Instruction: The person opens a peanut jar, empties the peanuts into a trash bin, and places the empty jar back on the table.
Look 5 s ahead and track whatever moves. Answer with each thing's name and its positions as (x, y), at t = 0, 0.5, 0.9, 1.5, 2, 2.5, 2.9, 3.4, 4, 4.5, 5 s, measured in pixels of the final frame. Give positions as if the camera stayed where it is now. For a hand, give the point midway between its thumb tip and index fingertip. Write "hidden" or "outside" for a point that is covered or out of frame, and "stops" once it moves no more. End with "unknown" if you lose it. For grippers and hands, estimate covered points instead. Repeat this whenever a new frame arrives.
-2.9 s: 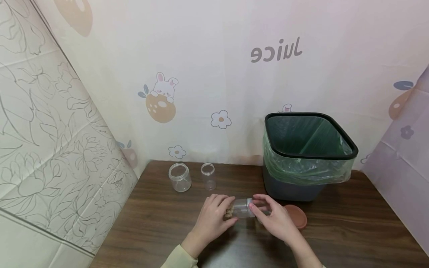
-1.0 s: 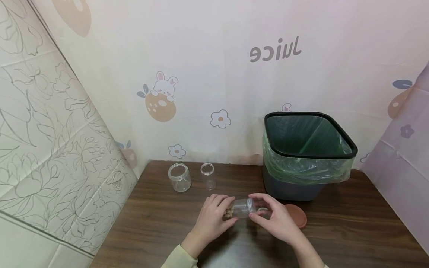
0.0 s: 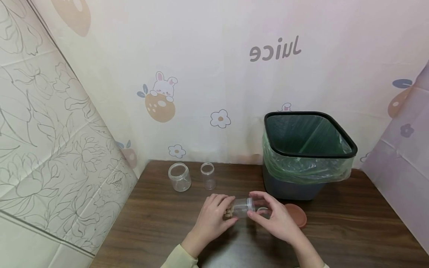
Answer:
clear plastic peanut jar: (237, 208) (237, 208) (237, 208) (237, 209) (237, 208) (237, 208) (234, 205) (225, 197) (222, 194) stops
clear round jar lid: (251, 206) (252, 206) (252, 207) (252, 207) (252, 206) (254, 205) (256, 205) (250, 210) (244, 211) (243, 213) (243, 214)
left hand: (243, 210) (243, 210) (243, 209) (243, 209) (243, 210) (243, 210) (240, 207) (232, 200) (228, 197) stops
right hand: (256, 205) (259, 199) (258, 201) (256, 203) (257, 204) (258, 206) (260, 204) (252, 210) (246, 212) (245, 216) (257, 202)

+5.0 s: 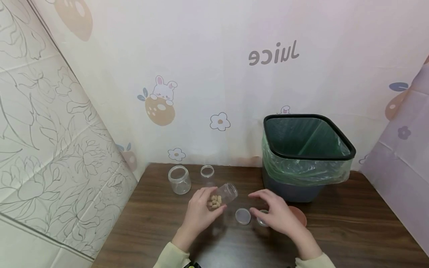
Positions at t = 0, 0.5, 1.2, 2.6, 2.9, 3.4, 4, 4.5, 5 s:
clear plastic peanut jar: (222, 197) (223, 197) (222, 197) (251, 124) (264, 124) (273, 124) (273, 125) (274, 126) (276, 127)
left hand: (228, 200) (228, 200) (228, 200) (255, 123) (266, 121) (274, 121) (275, 120) (277, 121) (279, 118)
right hand: (257, 204) (324, 170) (357, 136) (348, 140) (349, 140) (349, 140) (349, 140) (346, 140) (345, 136)

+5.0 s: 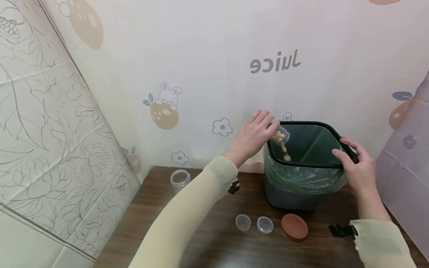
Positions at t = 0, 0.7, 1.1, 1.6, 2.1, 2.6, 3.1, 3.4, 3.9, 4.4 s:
clear plastic peanut jar: (277, 133) (282, 136) (290, 140) (289, 139) (276, 132) (243, 157) (237, 174) (238, 180) (239, 183) (239, 184)
left hand: (280, 125) (288, 126) (296, 128) (295, 130) (277, 131) (251, 158) (245, 177) (246, 182) (247, 184) (244, 188)

